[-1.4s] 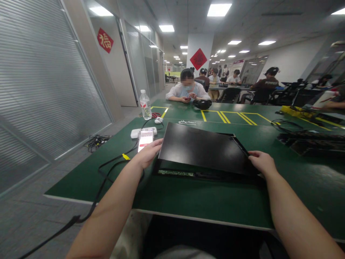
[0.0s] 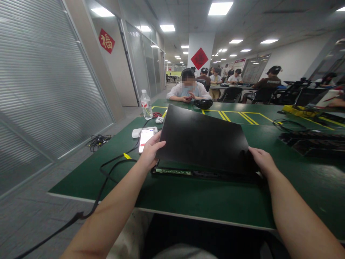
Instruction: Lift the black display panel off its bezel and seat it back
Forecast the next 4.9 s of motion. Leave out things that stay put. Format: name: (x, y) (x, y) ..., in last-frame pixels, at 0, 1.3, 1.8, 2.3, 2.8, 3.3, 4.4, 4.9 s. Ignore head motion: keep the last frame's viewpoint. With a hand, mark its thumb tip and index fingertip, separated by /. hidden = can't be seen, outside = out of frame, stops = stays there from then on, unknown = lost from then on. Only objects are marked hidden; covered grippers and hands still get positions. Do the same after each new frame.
black display panel: (204, 139) (238, 140) (266, 139) (268, 140) (266, 141) (268, 141) (263, 140) (265, 140)
left hand: (168, 142)/(168, 129) (171, 143)/(172, 144) (179, 160)/(177, 154) (183, 167)/(183, 160) (183, 174)/(183, 161) (184, 173)/(183, 161) (184, 172)/(183, 161) (184, 168)/(183, 160)
right hand: (248, 148)/(247, 150) (283, 148)/(282, 144) (289, 151)/(299, 153) (291, 151)/(302, 153) (285, 154)/(298, 154) (281, 154)/(298, 155) (267, 153)/(283, 156) (268, 151)/(284, 151)

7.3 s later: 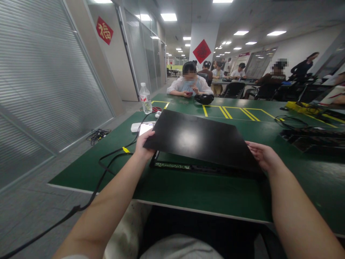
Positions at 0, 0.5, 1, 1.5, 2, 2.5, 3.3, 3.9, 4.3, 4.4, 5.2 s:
left hand: (155, 132)/(159, 127) (154, 131)/(157, 126) (159, 133)/(161, 127) (163, 136)/(165, 130) (165, 138)/(165, 133) stops

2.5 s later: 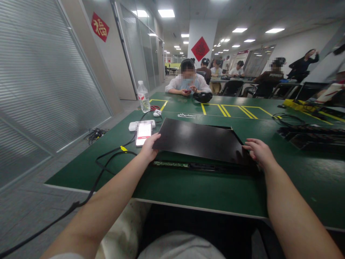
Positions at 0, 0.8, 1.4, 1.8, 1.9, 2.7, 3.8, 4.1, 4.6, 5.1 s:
left hand: (162, 136)/(162, 133) (161, 137)/(160, 132) (162, 136)/(160, 131) (162, 136)/(161, 131) (162, 136)/(160, 131) (163, 135)/(161, 131) (165, 138)/(162, 133) (168, 141)/(166, 137) (170, 144)/(167, 140) (170, 143)/(168, 138)

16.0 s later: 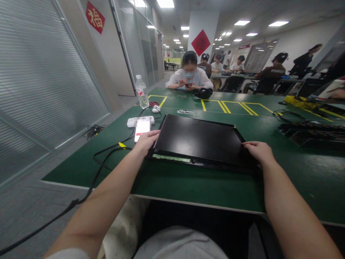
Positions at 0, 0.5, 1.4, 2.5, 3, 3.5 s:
black display panel: (202, 139) (202, 138) (202, 138) (203, 133) (210, 127) (215, 131)
left hand: (163, 134)/(162, 131) (163, 135)/(162, 132) (165, 134)/(162, 129) (165, 131)/(161, 125) (160, 128)/(157, 125) (162, 129)/(163, 129)
right hand: (245, 146)/(242, 146) (245, 146)/(242, 146) (245, 146)/(242, 146) (244, 141)/(243, 141) (262, 132)/(255, 131) (268, 136)/(266, 134)

